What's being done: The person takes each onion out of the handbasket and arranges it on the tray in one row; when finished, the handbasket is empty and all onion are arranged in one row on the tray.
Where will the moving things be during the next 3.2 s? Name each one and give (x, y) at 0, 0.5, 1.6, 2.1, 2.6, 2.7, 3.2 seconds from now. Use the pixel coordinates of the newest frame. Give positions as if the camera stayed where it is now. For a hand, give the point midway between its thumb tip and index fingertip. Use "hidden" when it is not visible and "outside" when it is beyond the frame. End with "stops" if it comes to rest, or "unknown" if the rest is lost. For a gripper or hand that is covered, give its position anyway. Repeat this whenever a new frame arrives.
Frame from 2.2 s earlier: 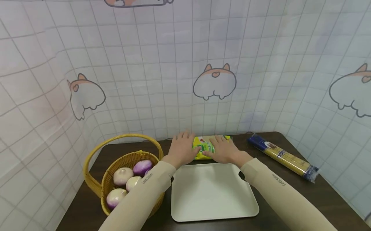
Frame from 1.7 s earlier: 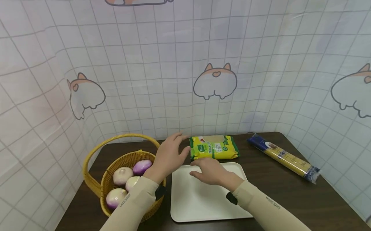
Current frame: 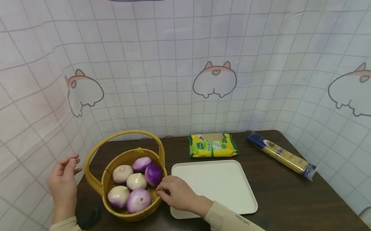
left hand: (82, 154) (104, 165) (111, 169) stops
right hand: (158, 189) (159, 188) (157, 172) (154, 170) (153, 172) (152, 174) (151, 181)

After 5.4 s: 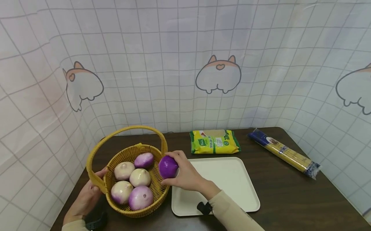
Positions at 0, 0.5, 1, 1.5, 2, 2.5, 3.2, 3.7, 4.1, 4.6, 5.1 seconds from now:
dark purple onion: (169, 167) (185, 162) (190, 163) (189, 166) (187, 168) (186, 169) (184, 168) (181, 167) stops
left hand: (108, 173) (110, 176) (111, 180) stops
right hand: (164, 166) (180, 160) (187, 160) (187, 164) (186, 166) (185, 166) (186, 165) (191, 154) (171, 166) (147, 182) (135, 189)

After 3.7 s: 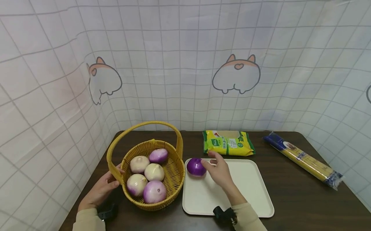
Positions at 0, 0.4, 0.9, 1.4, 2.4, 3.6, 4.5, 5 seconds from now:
purple and lilac onion: (155, 192) (155, 192) (155, 192) (154, 192) (155, 187) (182, 169) (216, 161) (221, 164)
right hand: (204, 154) (185, 164) (160, 178) (148, 184) (151, 183) (180, 166) (215, 158) (219, 161)

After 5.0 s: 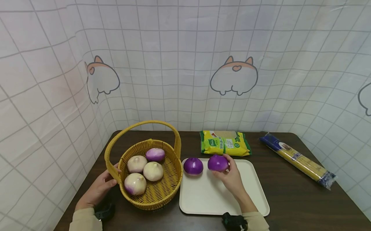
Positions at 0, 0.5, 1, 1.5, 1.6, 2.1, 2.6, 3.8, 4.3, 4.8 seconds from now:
right hand: (217, 160) (216, 163) (215, 165) (216, 164) (216, 164) (216, 164) (216, 163) (223, 155) (191, 164) (163, 172)

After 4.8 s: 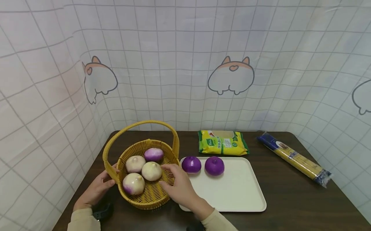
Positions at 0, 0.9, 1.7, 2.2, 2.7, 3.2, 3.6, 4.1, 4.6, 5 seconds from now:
cream white onion: (151, 171) (151, 171) (152, 176) (152, 178) (152, 175) (151, 171) (160, 169) (178, 171) (194, 171) (202, 170)
right hand: (161, 171) (152, 164) (151, 172) (152, 175) (151, 173) (151, 168) (160, 164) (177, 165) (193, 166) (199, 166)

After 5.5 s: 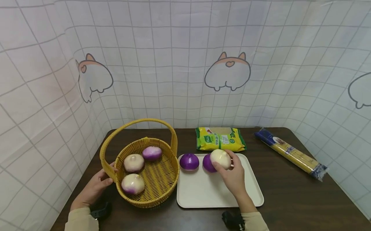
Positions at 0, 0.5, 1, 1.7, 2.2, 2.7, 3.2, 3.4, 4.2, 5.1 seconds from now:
cream white onion: (220, 159) (234, 158) (238, 161) (236, 163) stops
right hand: (217, 154) (231, 153) (235, 155) (234, 158) (234, 158) (233, 158) (234, 158) (235, 157) (240, 152) (187, 168)

